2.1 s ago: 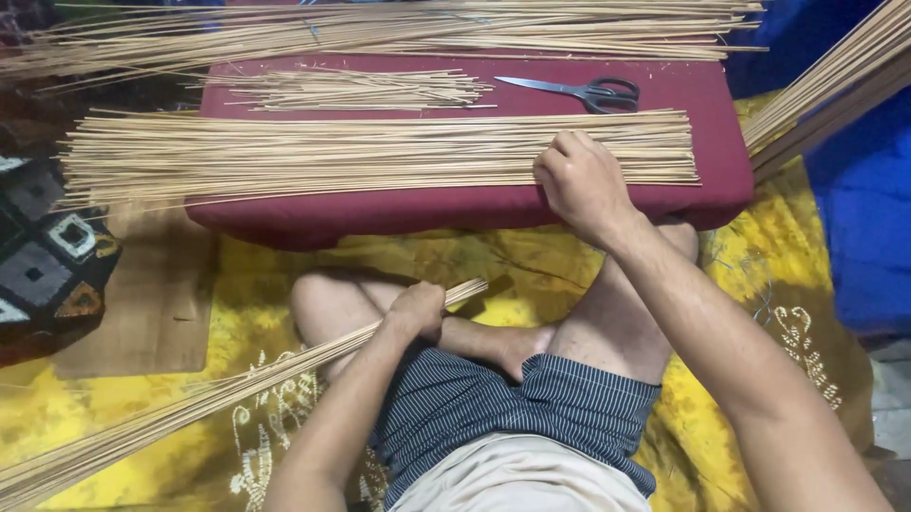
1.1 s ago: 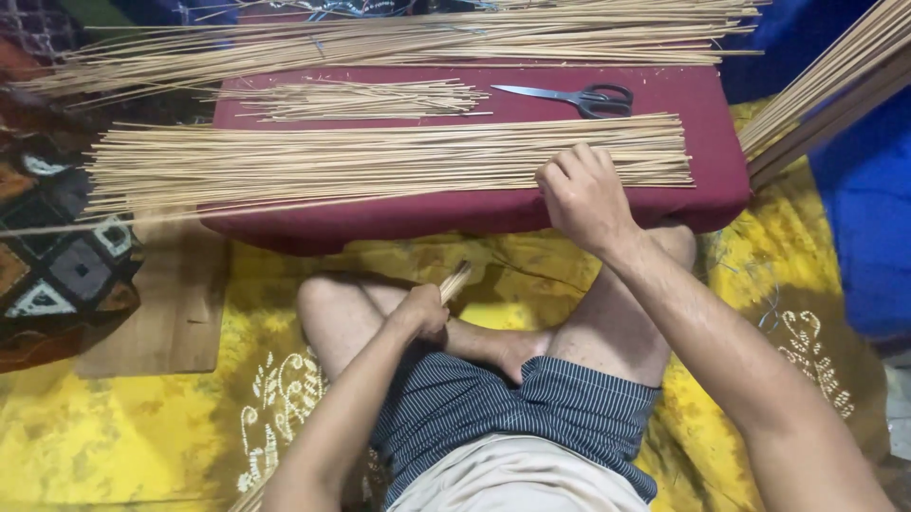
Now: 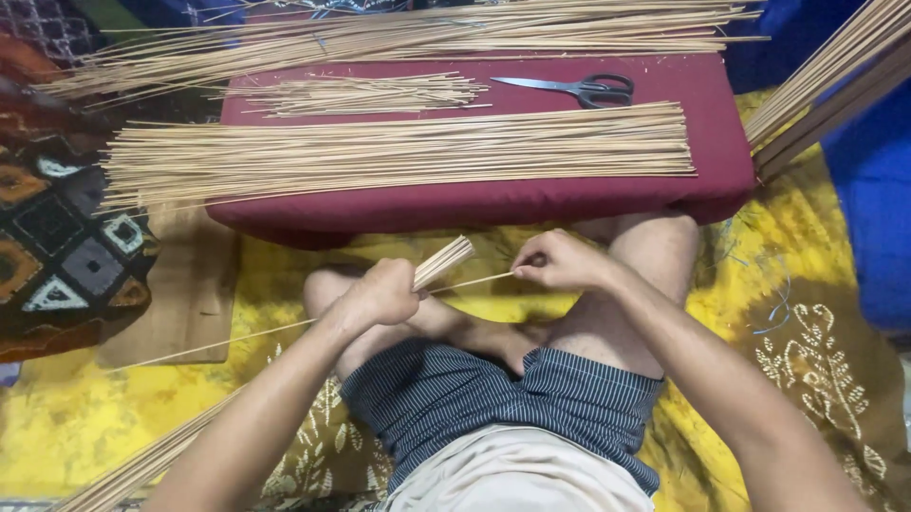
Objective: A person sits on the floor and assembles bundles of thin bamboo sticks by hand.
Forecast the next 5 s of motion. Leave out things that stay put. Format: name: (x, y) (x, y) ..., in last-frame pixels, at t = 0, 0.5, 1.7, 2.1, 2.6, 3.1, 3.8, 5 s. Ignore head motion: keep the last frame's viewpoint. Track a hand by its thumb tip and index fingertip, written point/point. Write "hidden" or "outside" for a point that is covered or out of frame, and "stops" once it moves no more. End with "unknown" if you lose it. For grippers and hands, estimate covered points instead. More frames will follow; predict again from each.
bundle of long thin bamboo sticks: (228, 410) (346, 370) (386, 392) (390, 389) (393, 387) (278, 429) (281, 420) (278, 428)
single thin bamboo stick: (349, 311) (432, 322) (417, 396) (416, 396) hidden hidden hidden hidden
left hand: (417, 304)/(407, 297) (434, 333)/(424, 336) (507, 296)/(486, 305) (508, 303)/(484, 306) (501, 297)/(483, 305) (513, 334)/(493, 320) (515, 324)/(496, 329) (509, 334)/(489, 323)
right hand: (516, 274)/(511, 273) (541, 252)/(545, 237) (507, 273)/(522, 256) (506, 273)/(521, 257) (509, 276)/(523, 254) (522, 311)/(529, 305) (528, 301)/(530, 279) (522, 304)/(528, 293)

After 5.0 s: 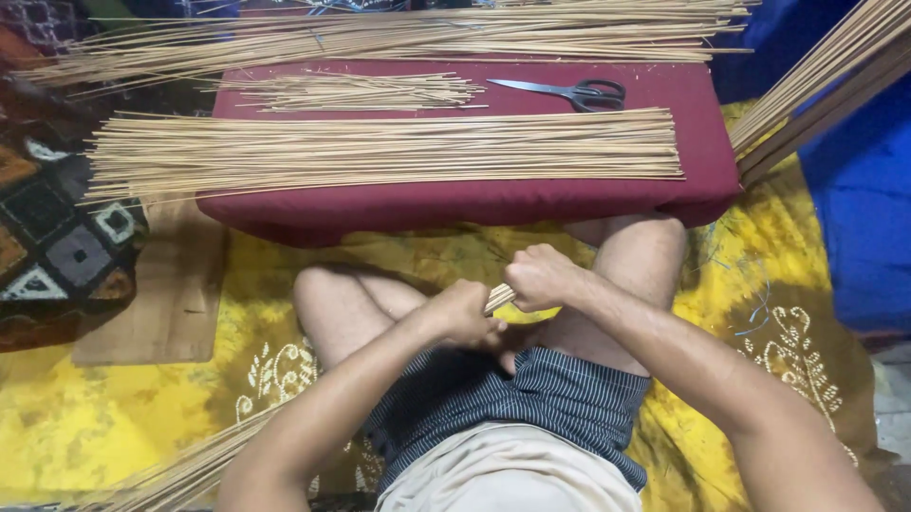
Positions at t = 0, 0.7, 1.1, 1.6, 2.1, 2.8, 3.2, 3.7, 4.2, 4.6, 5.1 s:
bundle of long thin bamboo sticks: (268, 422) (264, 427) (259, 403) (256, 395) (264, 406) (257, 411) (263, 392) (258, 412) (264, 396) (259, 414) (263, 412)
left hand: (503, 329)/(483, 319) (492, 328)/(475, 342) (492, 332)/(473, 341) (476, 324)/(469, 324) (497, 318)/(476, 328) (509, 321)/(492, 318) (492, 311)/(485, 303) (513, 323)/(499, 328) (500, 316)/(483, 303) (494, 318)/(484, 323) (472, 329)/(467, 328)
right hand: (515, 300)/(521, 290) (524, 215)/(485, 246) (486, 260)/(477, 284) (508, 313)/(516, 308) (514, 281)/(515, 273) (518, 279)/(519, 271) (522, 303)/(528, 294) (524, 285)/(525, 275) (517, 300)/(524, 291) (516, 292)/(518, 280) (520, 231)/(489, 264)

